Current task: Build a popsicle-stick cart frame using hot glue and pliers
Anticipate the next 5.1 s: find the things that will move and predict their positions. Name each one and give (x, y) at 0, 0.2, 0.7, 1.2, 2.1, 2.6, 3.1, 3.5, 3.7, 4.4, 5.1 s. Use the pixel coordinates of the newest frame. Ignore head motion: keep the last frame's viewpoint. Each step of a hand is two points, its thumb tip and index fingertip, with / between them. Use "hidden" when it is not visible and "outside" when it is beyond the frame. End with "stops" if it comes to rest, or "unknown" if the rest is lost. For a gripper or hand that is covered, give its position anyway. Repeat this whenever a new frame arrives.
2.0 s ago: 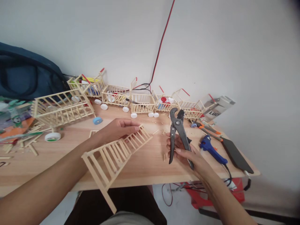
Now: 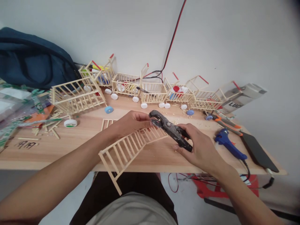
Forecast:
black cutting pliers: (170, 129) (170, 129) (170, 129) (169, 130) (175, 125) (170, 128) (170, 129) (170, 131) (171, 132) (171, 130) (175, 128)
left hand: (158, 126)/(158, 125) (157, 126)/(158, 125) (157, 127)/(158, 126) (158, 128)/(158, 127) (156, 123)/(156, 124) (157, 127)/(158, 127) (157, 127)/(157, 128) (159, 127)/(155, 131) (159, 127)/(155, 131) (156, 126)/(156, 128) (155, 124)/(156, 126)
right hand: (173, 145)/(175, 129) (172, 145)/(174, 130) (172, 145)/(174, 129) (171, 145)/(174, 132) (175, 141)/(173, 131) (172, 144)/(173, 127) (171, 145)/(170, 131) (175, 146)/(168, 138) (176, 147)/(170, 140) (175, 146)/(168, 133) (177, 142)/(176, 127)

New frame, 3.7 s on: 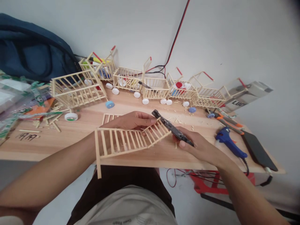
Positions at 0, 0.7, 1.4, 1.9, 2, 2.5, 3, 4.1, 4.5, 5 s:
left hand: (160, 123)/(157, 127) (157, 121)/(157, 123) (157, 119)/(157, 122) (159, 124)/(159, 124) (159, 125)/(159, 124) (158, 126)/(158, 125) (157, 127)/(158, 124) (159, 126)/(158, 130) (157, 129)/(156, 131) (160, 128)/(158, 130)
right hand: (177, 143)/(171, 137) (176, 142)/(169, 130) (178, 138)/(178, 124) (173, 141)/(175, 121) (172, 141)/(175, 121) (171, 142)/(174, 124) (171, 143)/(175, 124) (171, 145)/(174, 124) (172, 146)/(173, 126) (173, 146)/(175, 123)

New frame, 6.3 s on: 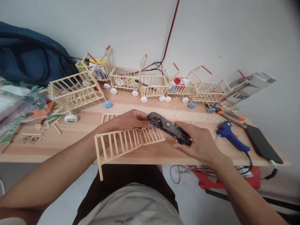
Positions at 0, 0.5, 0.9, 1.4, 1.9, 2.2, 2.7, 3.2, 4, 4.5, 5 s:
ladder-like wooden stick frame: (129, 139) (128, 140) (127, 141) (127, 140) (128, 140) (128, 141) (128, 140) (131, 138) (141, 136) (139, 134) (137, 134)
black cutting pliers: (169, 128) (169, 127) (169, 128) (169, 128) (169, 129) (169, 130) (170, 131) (179, 120) (168, 116) (163, 115) (162, 115)
left hand: (154, 128)/(154, 128) (154, 127)/(155, 127) (154, 127)/(152, 130) (154, 129)/(154, 129) (155, 129)/(154, 130) (153, 131)/(154, 130) (154, 130)/(153, 131) (157, 120)/(155, 121) (149, 107)/(153, 106) (147, 106)/(149, 109) (146, 105)/(148, 109)
right hand: (172, 145)/(172, 124) (172, 145)/(172, 122) (172, 148)/(171, 121) (171, 148)/(170, 124) (171, 148)/(172, 127) (171, 148)/(171, 127) (174, 147)/(173, 130) (180, 133)/(176, 125) (166, 132)/(175, 112) (161, 132)/(169, 114) (158, 132)/(166, 114)

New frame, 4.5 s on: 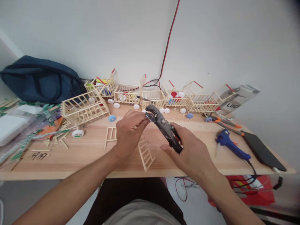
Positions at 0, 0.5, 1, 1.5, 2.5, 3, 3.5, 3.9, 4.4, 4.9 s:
ladder-like wooden stick frame: (143, 146) (142, 146) (141, 147) (142, 149) (133, 148) (131, 150) (130, 151) (130, 153) (132, 149) (134, 144)
black cutting pliers: (164, 127) (163, 127) (163, 127) (165, 126) (170, 124) (171, 128) (172, 132) (172, 133) (181, 119) (189, 130)
left hand: (149, 120)/(152, 122) (148, 119)/(150, 123) (147, 119)/(148, 125) (150, 119)/(152, 119) (155, 125)/(155, 127) (154, 130)/(156, 131) (155, 133)/(155, 134) (157, 135)/(156, 135) (156, 127)/(157, 130) (153, 124)/(154, 122)
right hand: (163, 144)/(169, 125) (161, 143)/(166, 126) (160, 142)/(167, 128) (163, 139)/(165, 132) (172, 140)/(171, 120) (174, 145)/(171, 124) (175, 148)/(173, 128) (175, 149)/(174, 129) (180, 129)/(182, 126) (187, 138)/(199, 128)

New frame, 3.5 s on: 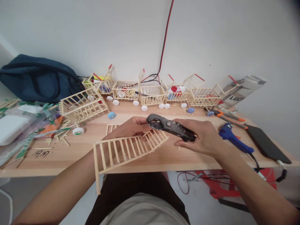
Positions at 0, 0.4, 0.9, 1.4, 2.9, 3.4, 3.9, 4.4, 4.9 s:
ladder-like wooden stick frame: (129, 148) (130, 149) (131, 145) (134, 140) (131, 140) (130, 143) (133, 145) stops
black cutting pliers: (171, 127) (171, 128) (180, 113) (190, 125) (197, 127) stops
blue hot glue gun: (233, 137) (233, 137) (233, 137) (233, 137) (233, 137) (231, 133) (214, 124) (187, 110) (170, 111)
left hand: (154, 129)/(155, 130) (156, 130)/(156, 131) (154, 122)/(156, 126) (152, 120)/(153, 118) (150, 119)/(150, 116) (153, 121)/(151, 120) (155, 123)/(154, 121) (158, 127)/(157, 126) (158, 127)/(159, 126)
right hand: (175, 144)/(173, 123) (175, 145)/(174, 124) (180, 124)/(183, 121) (188, 132)/(200, 122) unknown

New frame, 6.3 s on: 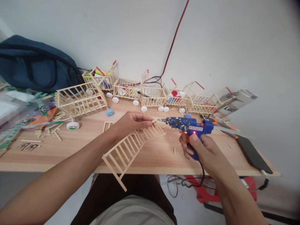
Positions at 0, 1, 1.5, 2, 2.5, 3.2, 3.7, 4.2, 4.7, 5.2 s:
ladder-like wooden stick frame: (132, 144) (131, 143) (131, 144) (132, 143) (132, 143) (131, 143) (131, 144) (130, 144) (130, 139) (127, 137)
blue hot glue gun: (191, 128) (191, 127) (192, 127) (192, 126) (193, 128) (194, 128) (193, 127) (202, 113) (227, 102) (208, 128)
left hand: (155, 124)/(154, 123) (154, 124)/(153, 122) (154, 124)/(153, 122) (155, 124)/(153, 122) (155, 124)/(153, 122) (155, 123)/(153, 121) (154, 123)/(153, 122) (155, 125)/(154, 125) (150, 118)/(150, 118) (149, 115)/(148, 115)
right hand: (189, 134)/(185, 146) (187, 134)/(190, 148) (188, 135)/(192, 150) (188, 134)/(192, 148) (189, 135)/(193, 150) (189, 136)/(194, 151) (189, 135)/(195, 150) (196, 121)/(189, 132) (219, 112)/(205, 126) (203, 133)/(202, 150)

